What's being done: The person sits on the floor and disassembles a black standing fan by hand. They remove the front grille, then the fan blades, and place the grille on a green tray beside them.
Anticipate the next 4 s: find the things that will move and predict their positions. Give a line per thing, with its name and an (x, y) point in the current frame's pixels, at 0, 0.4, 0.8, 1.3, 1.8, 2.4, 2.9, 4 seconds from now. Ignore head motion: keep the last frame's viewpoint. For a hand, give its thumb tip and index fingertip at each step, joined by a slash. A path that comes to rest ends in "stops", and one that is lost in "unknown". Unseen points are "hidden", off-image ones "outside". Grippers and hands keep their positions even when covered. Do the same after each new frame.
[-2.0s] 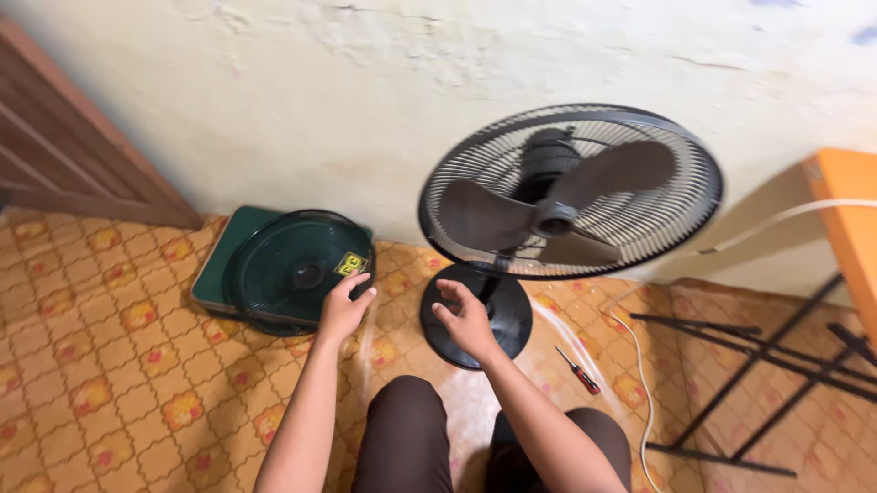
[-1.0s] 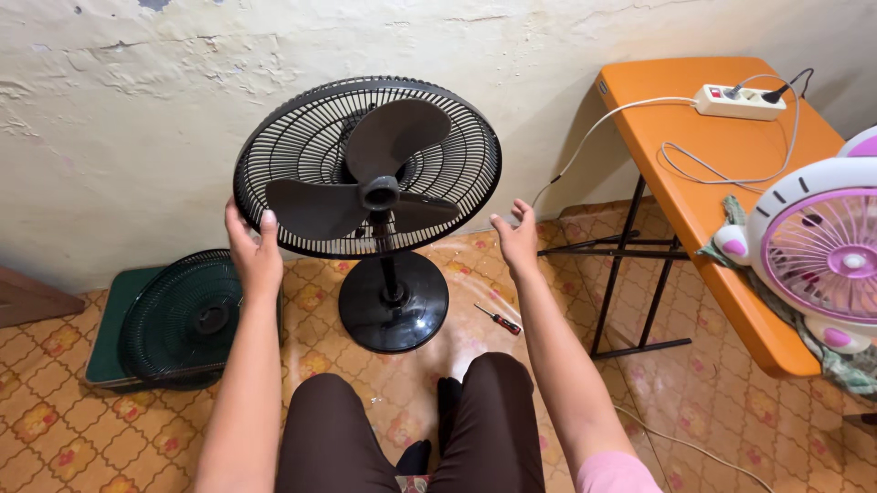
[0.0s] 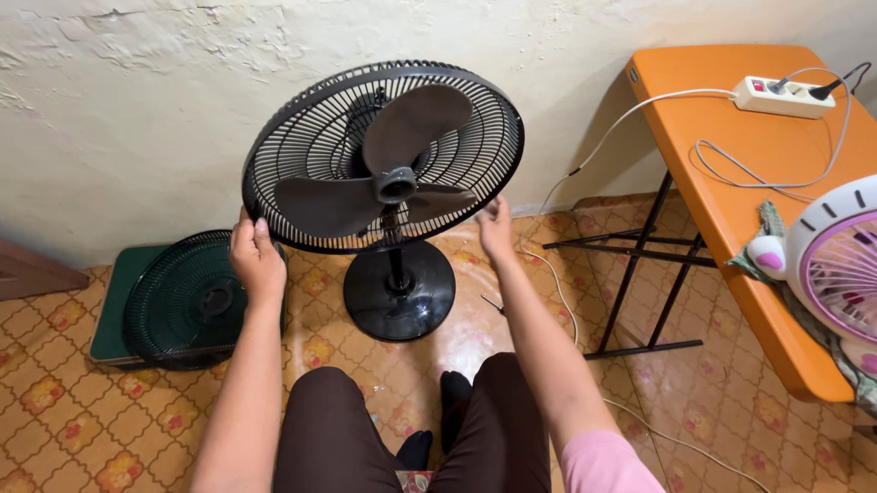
black standing fan: (391, 178) (386, 168) (383, 159) (382, 154) (396, 179) (401, 190) stops
left hand: (259, 219)/(247, 200) (257, 218)/(244, 197) (265, 223)/(254, 208) (265, 224)/(254, 206) (264, 228)/(251, 207) (265, 235)/(257, 217) (272, 239)/(239, 211) (394, 209)/(380, 208)
right hand: (469, 196)/(486, 163) (393, 218)/(426, 187) (374, 224)/(383, 188) (346, 210)/(374, 179) (356, 220)/(355, 200) (415, 266)/(435, 236) (464, 256)/(487, 220) (442, 222)/(453, 209)

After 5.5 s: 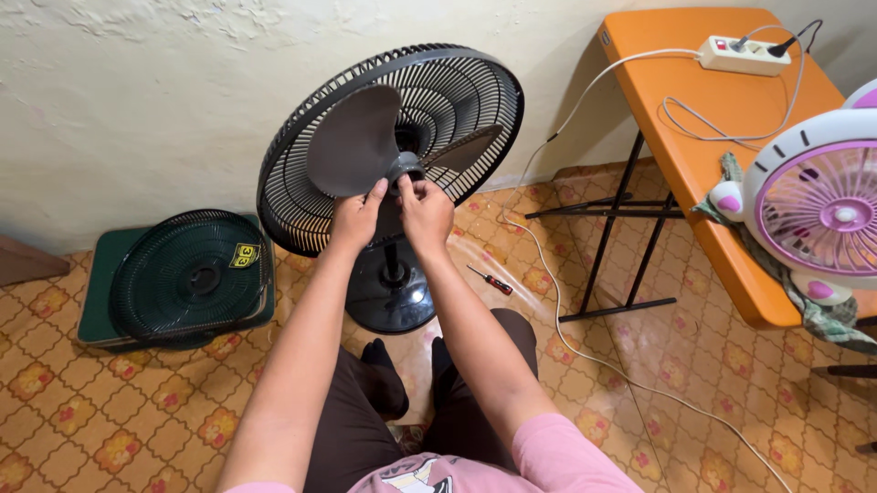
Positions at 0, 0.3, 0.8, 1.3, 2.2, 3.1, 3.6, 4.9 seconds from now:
black standing fan: (397, 162) (395, 162) (394, 162) (395, 161) (400, 164) (388, 146) (385, 128) (384, 114)
left hand: (385, 181)/(384, 176) (382, 177)/(383, 178) (383, 179)/(384, 176) (385, 174)/(383, 175) (393, 177)/(387, 172) (376, 147)/(361, 182) (376, 120)/(361, 155) (375, 112)/(365, 148)
right hand: (401, 175)/(404, 193) (398, 175)/(403, 191) (398, 175)/(402, 192) (396, 178)/(412, 175) (417, 174)/(419, 184) (389, 174)/(406, 164) (389, 151)/(405, 139) (386, 138)/(402, 123)

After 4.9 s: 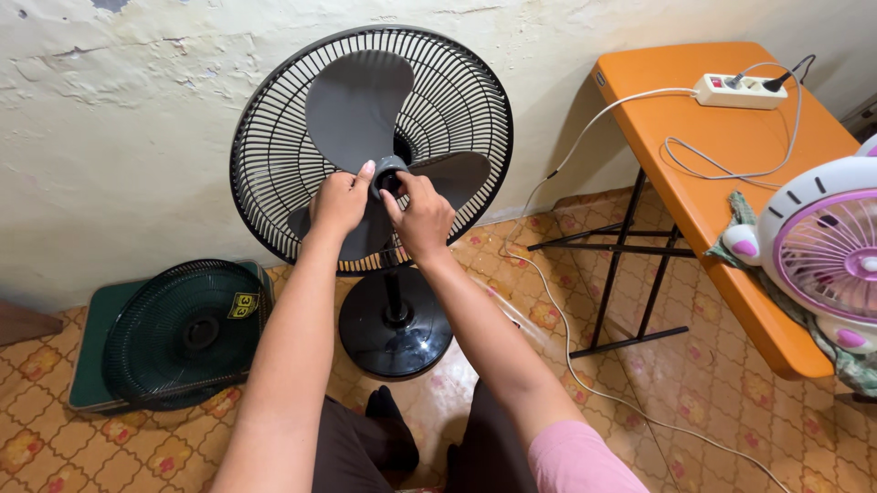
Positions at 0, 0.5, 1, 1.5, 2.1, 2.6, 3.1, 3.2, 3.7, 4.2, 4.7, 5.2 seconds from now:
black standing fan: (381, 164) (381, 167) (382, 167) (381, 166) (381, 167) (379, 172) (380, 176) (380, 177) (380, 181) stops
left hand: (371, 164)/(362, 198) (371, 165)/(364, 197) (371, 166)/(364, 194) (370, 167)/(366, 191) (368, 170)/(364, 196) (366, 172)/(363, 195) (368, 176)/(365, 197) (369, 176)/(365, 194) (370, 179)/(365, 195) stops
right hand: (384, 192)/(399, 176) (384, 192)/(397, 178) (380, 188)/(402, 187) (379, 189)/(403, 183) (380, 191)/(401, 186) (377, 195)/(399, 185) (381, 198)/(392, 188) (382, 192)/(400, 193) (385, 209)/(396, 191) (379, 201)/(404, 207) (378, 207)/(396, 198) (384, 211)/(391, 200)

